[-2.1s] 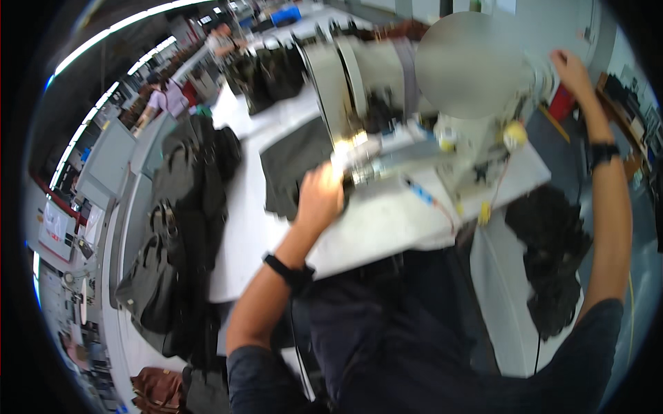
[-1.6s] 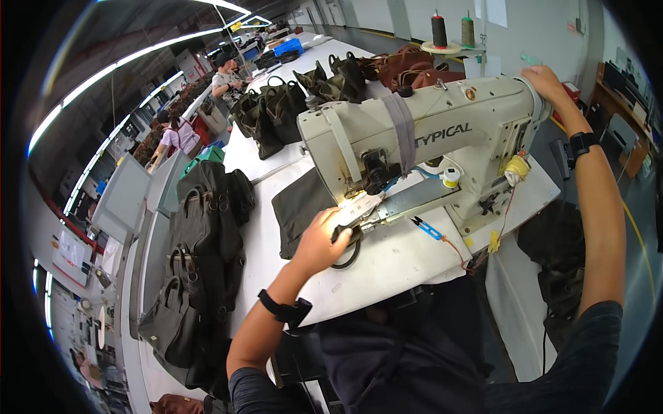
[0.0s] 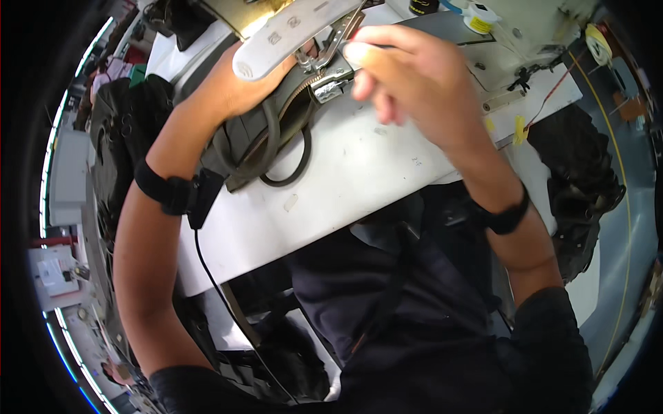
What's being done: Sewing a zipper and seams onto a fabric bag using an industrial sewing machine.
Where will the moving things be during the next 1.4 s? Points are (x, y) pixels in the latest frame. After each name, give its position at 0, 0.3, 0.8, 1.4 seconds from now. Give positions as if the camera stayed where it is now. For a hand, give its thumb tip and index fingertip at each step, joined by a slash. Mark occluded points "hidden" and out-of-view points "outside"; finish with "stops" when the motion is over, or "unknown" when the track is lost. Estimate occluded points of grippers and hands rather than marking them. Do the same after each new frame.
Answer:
olive green zippered fabric bag: (249, 129) (260, 170) (301, 205) (299, 203)
left hand: (295, 55)/(314, 34) (280, 71)/(277, 70) (290, 86)/(292, 75) (304, 79)/(312, 62)
right hand: (360, 53)/(349, 55) (330, 46)/(329, 68) (362, 57)/(352, 48) unknown

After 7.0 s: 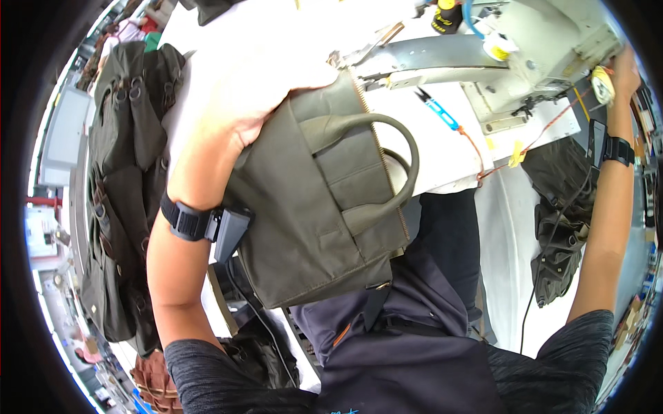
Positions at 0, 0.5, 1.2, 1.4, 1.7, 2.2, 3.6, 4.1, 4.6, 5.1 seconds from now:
olive green zippered fabric bag: (316, 191) (297, 203) (336, 159) (325, 165) (306, 192) (317, 203) (318, 192) (319, 183) (321, 191) (317, 206)
left hand: (319, 65)/(320, 46) (277, 86)/(279, 76) (304, 69)/(304, 31) (310, 63)/(310, 37) (295, 79)/(304, 75) (326, 82)/(315, 76) (346, 99)/(349, 53) (290, 96)/(294, 67) (373, 273)/(378, 239) (361, 239)/(377, 241)

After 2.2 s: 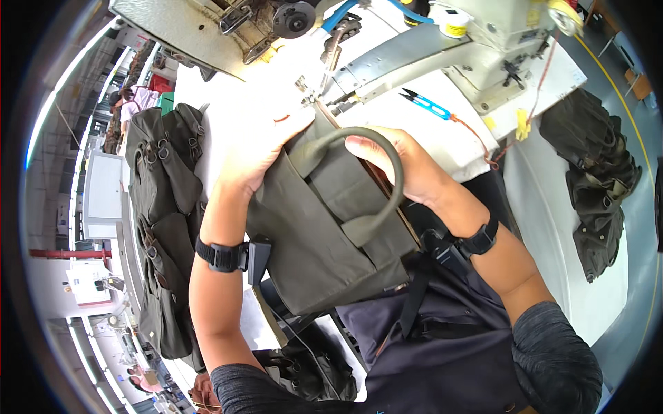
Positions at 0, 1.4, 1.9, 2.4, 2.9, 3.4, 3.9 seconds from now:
olive green zippered fabric bag: (326, 217) (322, 208) (324, 201) (323, 207) (314, 221) (313, 218) (311, 212)
left hand: (308, 115)/(299, 112) (325, 125)/(320, 84) (281, 135)/(280, 109) (385, 271)/(375, 240) (365, 242)/(373, 242) (372, 239)/(375, 238) (375, 241)/(380, 236)
right hand: (351, 147)/(341, 146) (355, 153)/(344, 142) (355, 151)/(347, 144) (401, 213)/(420, 217) (378, 219)/(384, 242) (388, 222)/(392, 248) (390, 220)/(393, 247)

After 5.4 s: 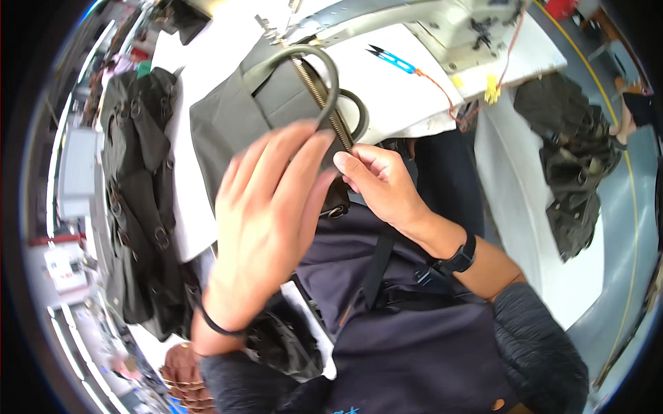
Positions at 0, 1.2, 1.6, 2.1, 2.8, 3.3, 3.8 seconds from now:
olive green zippered fabric bag: (267, 124) (264, 109) (259, 101) (254, 99) (243, 90) (234, 77) (231, 80)
left hand: (327, 174)/(331, 139) (323, 139)/(295, 91) (311, 111)/(284, 71) (302, 88)/(278, 57) (282, 77)/(277, 57) (270, 67)/(263, 58) (291, 92)/(277, 68)
right hand: (337, 160)/(349, 183) (336, 160)/(322, 164) (325, 128)/(309, 133) (313, 105)/(297, 104) (301, 87)/(290, 93) (289, 62)/(289, 81) (301, 56)/(296, 74)

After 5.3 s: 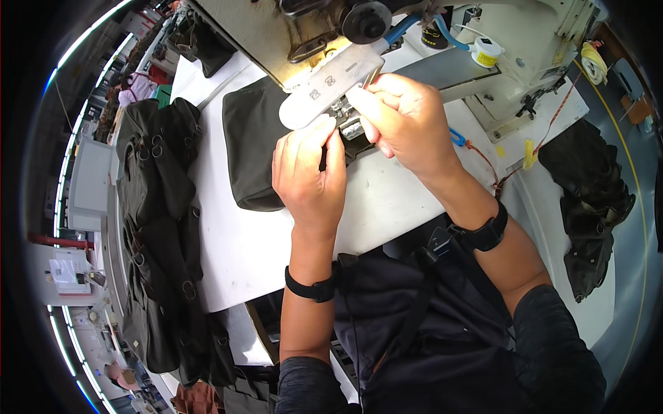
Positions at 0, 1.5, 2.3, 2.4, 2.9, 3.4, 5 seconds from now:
olive green zippered fabric bag: (271, 140) (283, 137) (337, 223) (337, 224) (343, 226) (339, 223) (348, 216)
left hand: (332, 130)/(329, 123) (308, 145)/(280, 123) (320, 135)/(315, 122) (319, 135)/(314, 120) (320, 144)/(301, 139) (327, 141)/(307, 136) (343, 126)/(333, 83)
right hand: (355, 93)/(355, 108) (354, 94)/(355, 107) (388, 128)/(379, 125) (382, 138)/(372, 137) (374, 149)/(349, 134) (365, 140)/(357, 125) (362, 103)/(378, 96)

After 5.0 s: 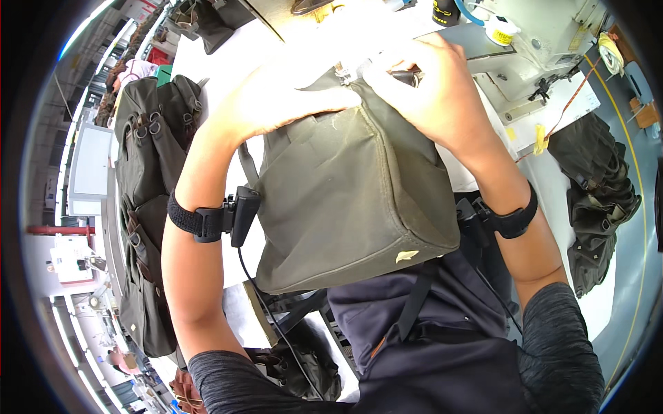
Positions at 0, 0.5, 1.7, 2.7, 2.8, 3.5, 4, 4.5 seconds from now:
olive green zippered fabric bag: (352, 191) (352, 189) (352, 187) (349, 190) (351, 188) (309, 145) (275, 122) (282, 137)
left hand: (349, 96)/(339, 52) (338, 101)/(340, 35) (346, 111)/(353, 54) (334, 110)/(347, 49) (322, 107)/(332, 46) (301, 198)/(324, 144) (327, 147)/(340, 92) (350, 164)/(349, 99)
right hand: (371, 71)/(388, 65) (368, 71)/(380, 61) (370, 74)/(370, 53) (369, 73)/(368, 58) (370, 71)/(369, 56) (368, 125)/(363, 123) (359, 128)/(345, 124) (373, 126)/(369, 145)

